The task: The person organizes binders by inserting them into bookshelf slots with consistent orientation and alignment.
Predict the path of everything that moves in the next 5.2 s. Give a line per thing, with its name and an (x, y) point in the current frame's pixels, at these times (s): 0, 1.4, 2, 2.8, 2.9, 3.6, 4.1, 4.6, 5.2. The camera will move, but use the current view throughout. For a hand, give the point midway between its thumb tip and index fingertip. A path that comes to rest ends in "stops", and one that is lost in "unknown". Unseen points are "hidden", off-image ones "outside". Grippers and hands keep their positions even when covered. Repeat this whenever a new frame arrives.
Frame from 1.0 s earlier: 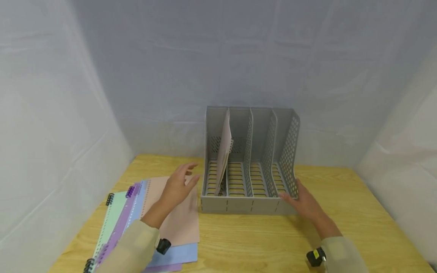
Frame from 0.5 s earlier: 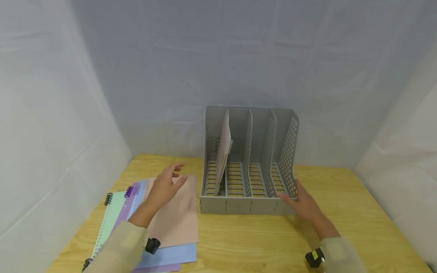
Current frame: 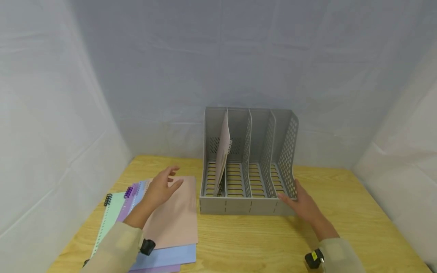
left hand: (177, 173) (164, 188) (158, 192) (154, 195) (154, 195) (148, 197) (149, 200) stops

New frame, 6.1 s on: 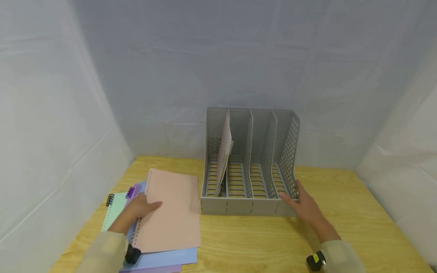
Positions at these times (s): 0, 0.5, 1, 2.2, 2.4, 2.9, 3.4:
pink spiral notebook: (170, 209) (171, 208) (172, 207) (170, 200) (170, 196) (169, 192) (171, 191)
left hand: (149, 197) (155, 193) (155, 190) (153, 183) (151, 181) (149, 178) (151, 176)

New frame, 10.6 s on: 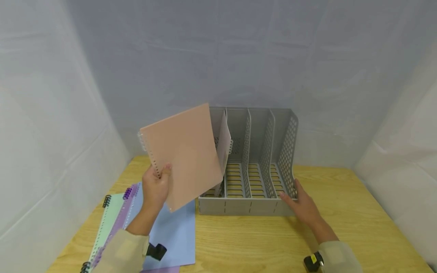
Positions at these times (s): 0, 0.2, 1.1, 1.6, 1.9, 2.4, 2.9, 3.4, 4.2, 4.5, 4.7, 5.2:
pink spiral notebook: (185, 156) (185, 156) (184, 154) (187, 152) (187, 149) (186, 146) (186, 146) (190, 144) (198, 141) (199, 140) (202, 139) (206, 140)
left hand: (165, 161) (165, 162) (166, 160) (170, 158) (170, 156) (171, 154) (172, 154) (177, 155) (188, 154) (189, 152) (191, 155) (197, 154)

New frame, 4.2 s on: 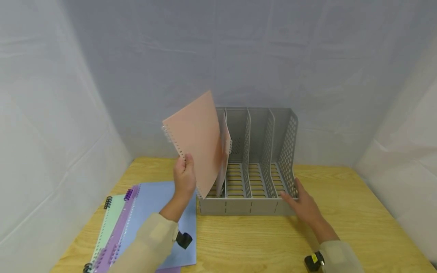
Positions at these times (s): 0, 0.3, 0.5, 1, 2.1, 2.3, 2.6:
pink spiral notebook: (198, 142) (199, 140) (202, 140) (206, 140) (213, 142) (213, 143) hidden
left hand: (188, 154) (189, 152) (192, 156) (198, 155) (205, 157) (205, 158) unknown

